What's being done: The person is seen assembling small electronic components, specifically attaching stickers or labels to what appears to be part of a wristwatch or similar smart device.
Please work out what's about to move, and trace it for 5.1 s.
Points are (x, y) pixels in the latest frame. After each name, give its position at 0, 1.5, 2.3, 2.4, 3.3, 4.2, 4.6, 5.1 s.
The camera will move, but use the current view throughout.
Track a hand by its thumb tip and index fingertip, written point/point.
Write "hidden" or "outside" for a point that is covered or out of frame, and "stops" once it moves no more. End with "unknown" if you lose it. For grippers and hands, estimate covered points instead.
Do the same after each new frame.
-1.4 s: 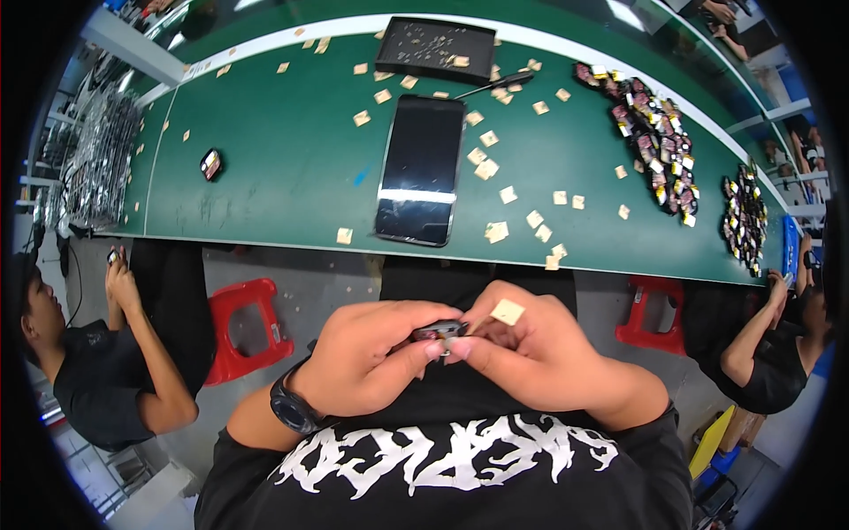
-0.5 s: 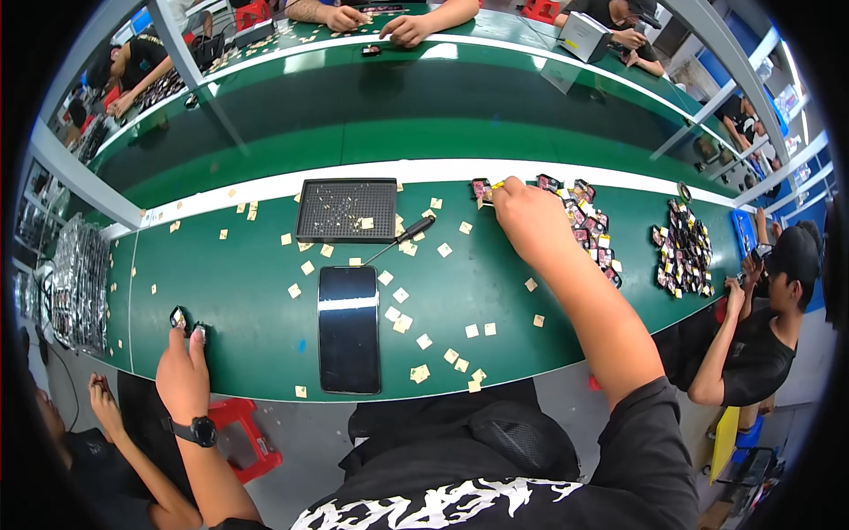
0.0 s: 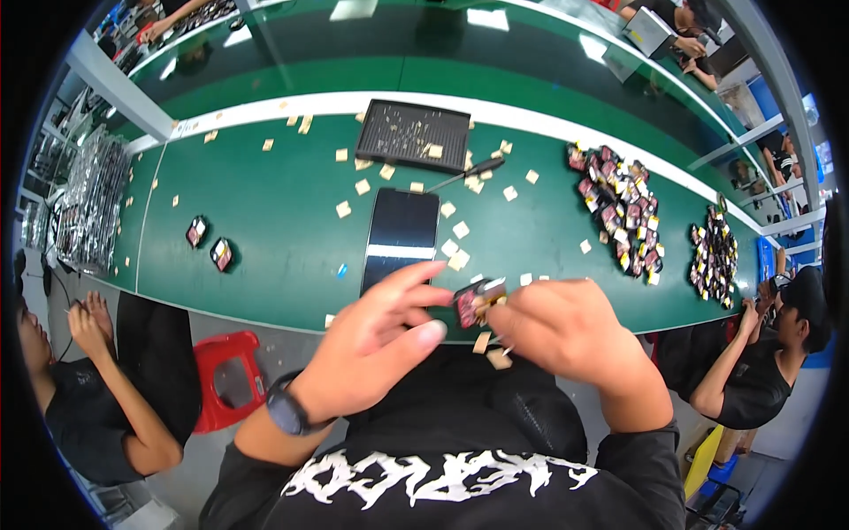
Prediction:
black smartwatch module: (475, 302) (450, 338) (462, 337) (462, 337) (458, 352) (451, 374) (453, 375) (441, 362)
metal tweezers: hidden hidden (533, 342) (534, 342) (517, 339) (517, 364) (518, 371) (503, 383)
tan square sticker backing: (499, 358) (539, 314) (541, 309) (541, 310) (528, 316) (535, 339) (536, 355) (503, 441)
left hand: (428, 331)/(433, 270) (450, 347)/(462, 304) (457, 346)/(472, 310) (457, 346)/(472, 310) (453, 364)/(480, 323) (426, 393)/(468, 331) (420, 395)/(472, 336) (423, 385)/(458, 322)
right hand: (515, 327)/(502, 305) (502, 342)/(510, 322) (486, 345)/(489, 342) (486, 345)/(488, 341) (473, 347)/(472, 338) (477, 376)/(472, 351) (472, 384)/(471, 366) (481, 429)/(484, 409)

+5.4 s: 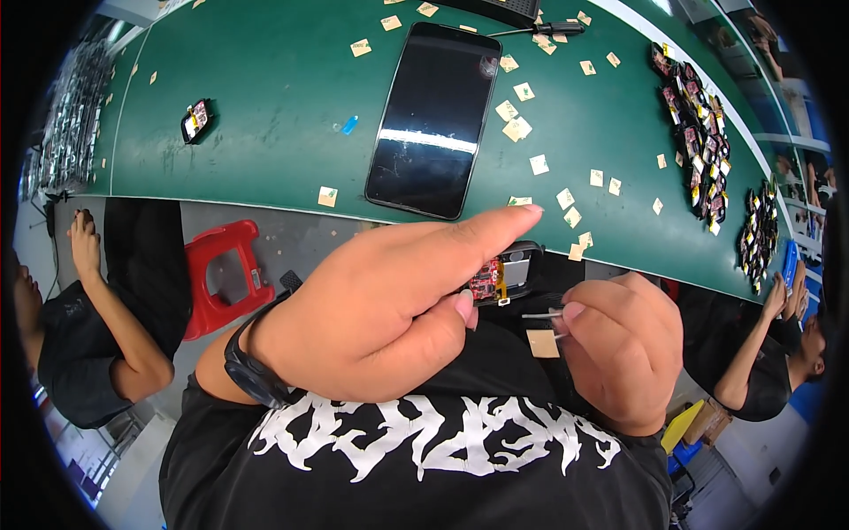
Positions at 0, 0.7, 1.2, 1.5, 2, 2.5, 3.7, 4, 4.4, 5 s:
black smartwatch module: (501, 274) (512, 295) (514, 288) (515, 279) (506, 282) (495, 259) (235, 187) (200, 117) (179, 104) (145, 83)
black smartwatch module: hidden hidden hidden hidden hidden hidden (639, 131) (606, 184) (567, 216) (500, 207)
metal tweezers: (550, 322) (518, 329) (509, 323) (516, 322) (504, 324) (521, 310) hidden hidden (582, 311) (615, 286)
tan square sticker backing: (543, 343) (486, 351) (470, 338) (477, 338) (468, 340) (487, 331) hidden hidden hidden (626, 263)
left hand: (460, 298)/(528, 207) (461, 302)/(541, 241) (463, 297)/(540, 245) (460, 296)/(543, 235) (462, 296)/(542, 244) (446, 280)/(505, 229) (301, 222)/(323, 147) (232, 126)/(223, 118) (185, 94)/(174, 78) (499, 232)/(516, 165)
right hand: (555, 319)/(570, 309) (539, 323)/(548, 320) (538, 325)/(548, 321) (549, 321)/(555, 318) (534, 322)/(542, 320) (551, 317)/(553, 300) (649, 160)/(653, 140) (616, 212)/(622, 192) (590, 245)/(590, 227) (592, 288)/(600, 248)

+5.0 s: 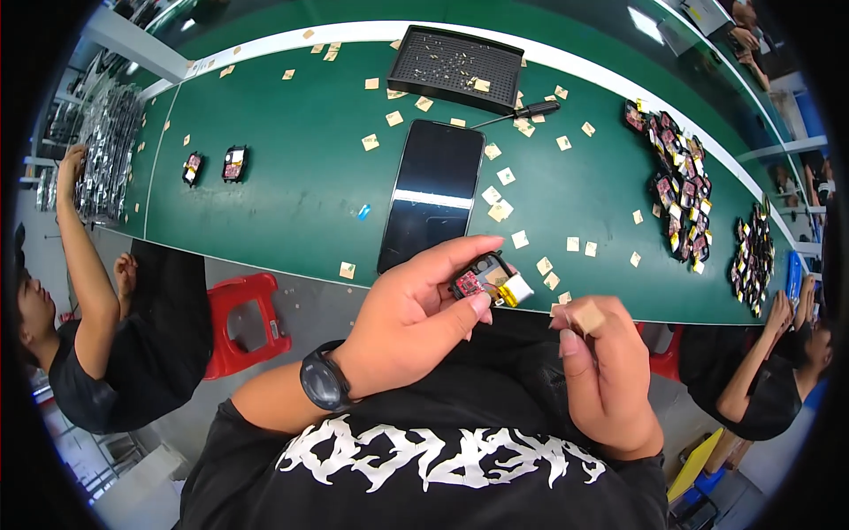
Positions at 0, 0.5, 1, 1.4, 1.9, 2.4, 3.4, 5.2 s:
black smartwatch module: (483, 278) (527, 290) (497, 291) (489, 295) (483, 295) (478, 311) (343, 322) (190, 202)
metal tweezers: (578, 337) (547, 307) (539, 308) (571, 298) (563, 320) hidden hidden (505, 352)
tan square sticker backing: (588, 317) (541, 276) (554, 285) (591, 265) (581, 310) (584, 270) (604, 356) hidden
left hand: (481, 299)/(496, 242) (490, 302)/(526, 250) (490, 308)/(509, 261) (484, 309)/(507, 264) (484, 309)/(511, 274) (478, 321)/(515, 284) (379, 335)/(406, 259) (467, 352)/(486, 322)
right hand: (560, 339)/(562, 307) (532, 318)/(547, 306) (534, 326)/(545, 311) (530, 314)/(533, 300) (514, 313)/(520, 301) (502, 314)/(532, 301) (594, 310)/(568, 300) (513, 359)/(519, 342)

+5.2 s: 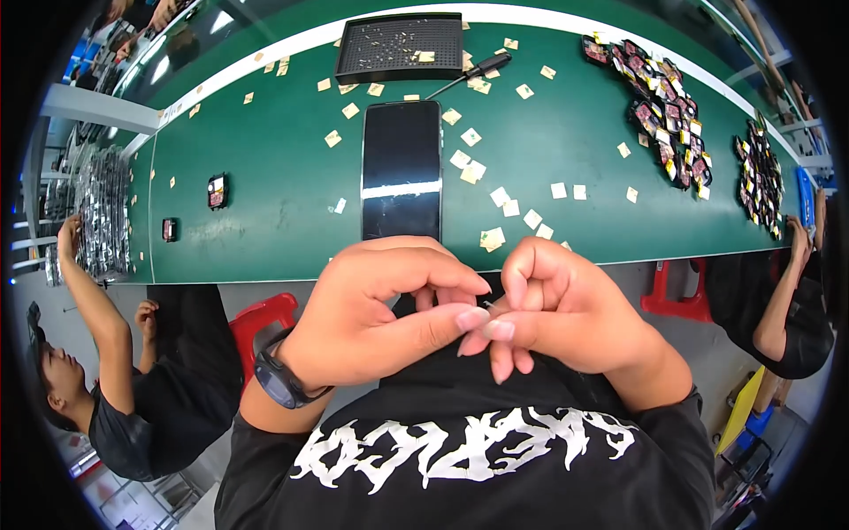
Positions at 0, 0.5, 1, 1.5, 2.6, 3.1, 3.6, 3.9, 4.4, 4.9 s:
metal tweezers: (499, 315) (508, 320) (507, 312) (524, 344) (506, 373) (528, 349) (558, 324) (561, 305) hidden hidden
tan square sticker backing: hidden (485, 318) (428, 295) hidden hidden hidden hidden hidden hidden hidden
left hand: (461, 323)/(476, 289) (474, 318)/(473, 308) (410, 309)/(418, 294) (452, 298)/(457, 284) (465, 347)/(464, 341) (394, 304)/(389, 300) (236, 286)/(238, 288) (237, 318)/(231, 318) (230, 309)/(231, 284) (213, 191)/(200, 171)
right hand: (507, 322)/(514, 303) (483, 326)/(525, 319) (496, 311)/(532, 307) (516, 319)/(528, 303) (492, 353)/(503, 338) (510, 325)/(519, 310) (523, 279)/(518, 275) (548, 258)/(528, 268) (616, 95)/(632, 68) (622, 74)/(604, 54)

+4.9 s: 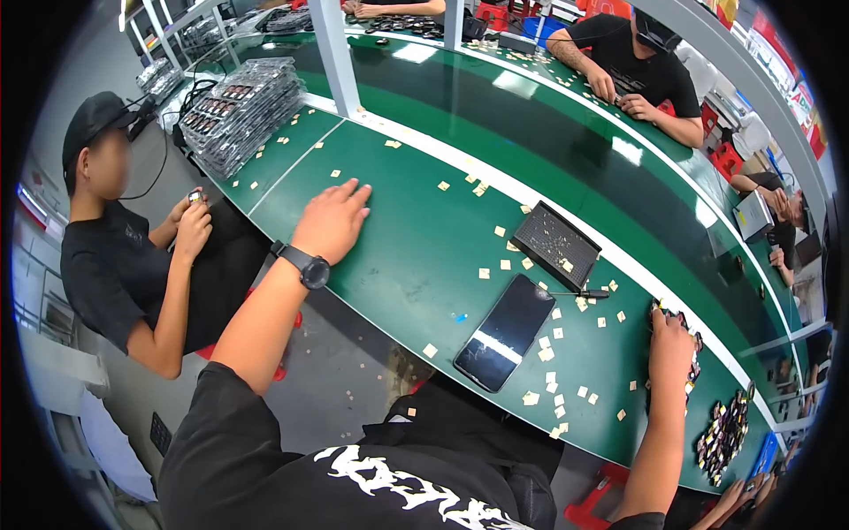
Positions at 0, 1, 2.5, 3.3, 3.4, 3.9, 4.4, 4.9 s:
black smartwatch module: hidden (535, 378) (517, 403) (515, 399) (514, 399) (517, 405) (516, 413) (521, 416)
metal tweezers: hidden hidden (533, 423) (541, 439) (547, 437) (544, 444) (556, 439) (553, 443)
tan square sticker backing: hidden hidden hidden (529, 411) (531, 411) (547, 426) (566, 422) (552, 427)
left hand: (361, 212)/(363, 188) (534, 378)/(546, 380) (503, 411)/(520, 392) (510, 405)/(517, 390) (511, 404)/(517, 389) (510, 414)/(518, 396) (509, 420)/(521, 407) (510, 428)/(525, 413)
right hand: (662, 331)/(659, 312) (565, 453)/(571, 422) (533, 428)/(534, 428) (530, 437)/(543, 436) (532, 437)/(546, 436) (516, 444)/(537, 420) (527, 435)/(535, 429) (526, 427)/(536, 420)

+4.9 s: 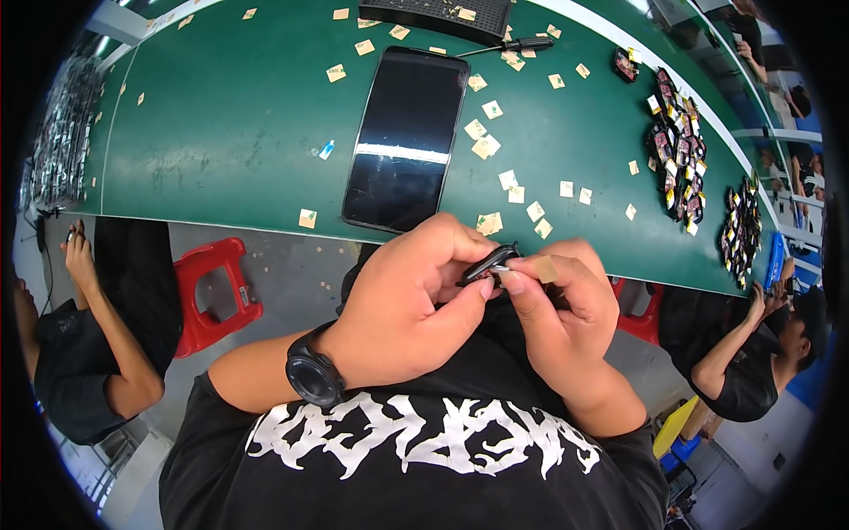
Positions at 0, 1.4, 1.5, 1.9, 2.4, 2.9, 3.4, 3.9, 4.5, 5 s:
black smartwatch module: (490, 265) (211, 165) (189, 151) (158, 137) (158, 137) (158, 137) (158, 137) (158, 137) (158, 137) hidden
black smartwatch module: (625, 64) (625, 64) (625, 64) (611, 83) (430, 181) (449, 227) (469, 224) (433, 229) (434, 244) (440, 243)
metal tweezers: (554, 295) hidden hidden hidden (572, 229) (529, 254) (507, 259) (528, 262) (540, 264) (528, 254)
tan square sticker backing: (544, 269) hidden hidden hidden (556, 185) (491, 228) hidden hidden (515, 245) (514, 212)
left hand: (480, 290)/(492, 261) (208, 173)/(206, 160) (184, 162)/(182, 159) (163, 151)/(138, 132) (430, 184)/(453, 148) (462, 233)/(478, 208) (456, 245)/(479, 201) (441, 244)/(455, 205) (438, 261)/(460, 210) (436, 255)/(459, 208)
right hand: (504, 279)/(515, 267) (638, 136)/(652, 117) (637, 105)/(646, 88) (619, 124)/(620, 115) (539, 249)/(542, 196) (520, 265)/(519, 250) (488, 259)/(504, 248) (501, 264)/(520, 241) (483, 267)/(481, 246) (481, 253)/(474, 244)

